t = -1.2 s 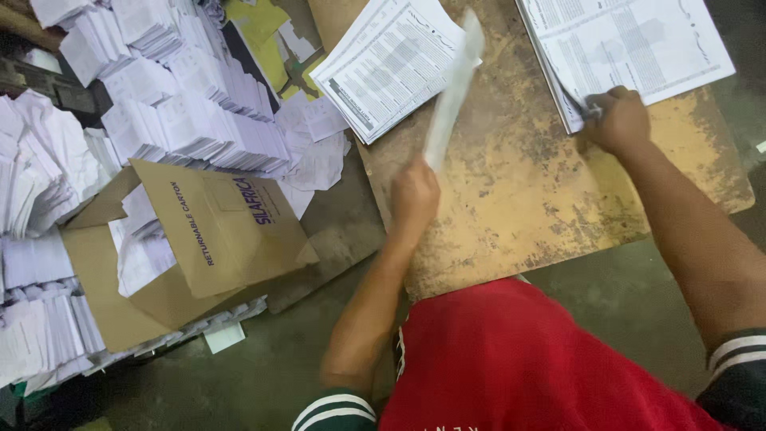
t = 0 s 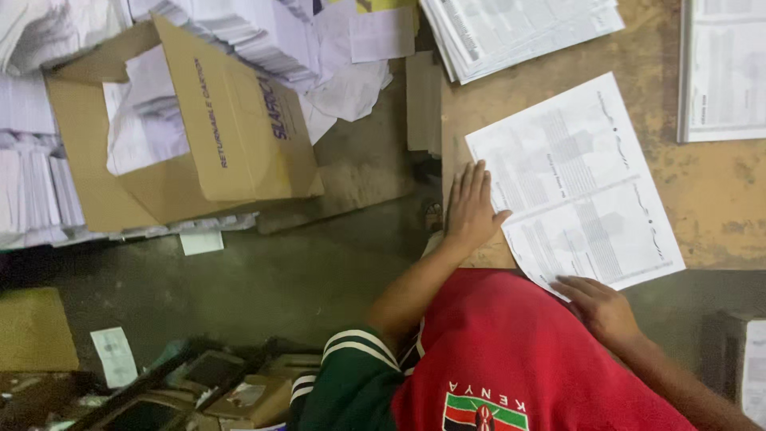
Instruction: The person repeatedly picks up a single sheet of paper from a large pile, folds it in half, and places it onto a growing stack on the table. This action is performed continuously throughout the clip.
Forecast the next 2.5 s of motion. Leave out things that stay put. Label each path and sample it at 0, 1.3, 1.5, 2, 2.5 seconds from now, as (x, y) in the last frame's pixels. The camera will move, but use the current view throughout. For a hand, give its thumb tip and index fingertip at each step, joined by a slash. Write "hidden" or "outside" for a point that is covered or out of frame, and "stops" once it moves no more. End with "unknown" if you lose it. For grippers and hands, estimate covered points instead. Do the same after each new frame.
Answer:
printed paper sheet: (574, 189) (564, 134) stops
left hand: (512, 210)/(488, 173) (501, 216)/(488, 167) stops
right hand: (569, 298)/(557, 284) (481, 129)/(482, 126) (480, 130)/(483, 126) (476, 129)/(481, 126) (492, 155)/(494, 149)

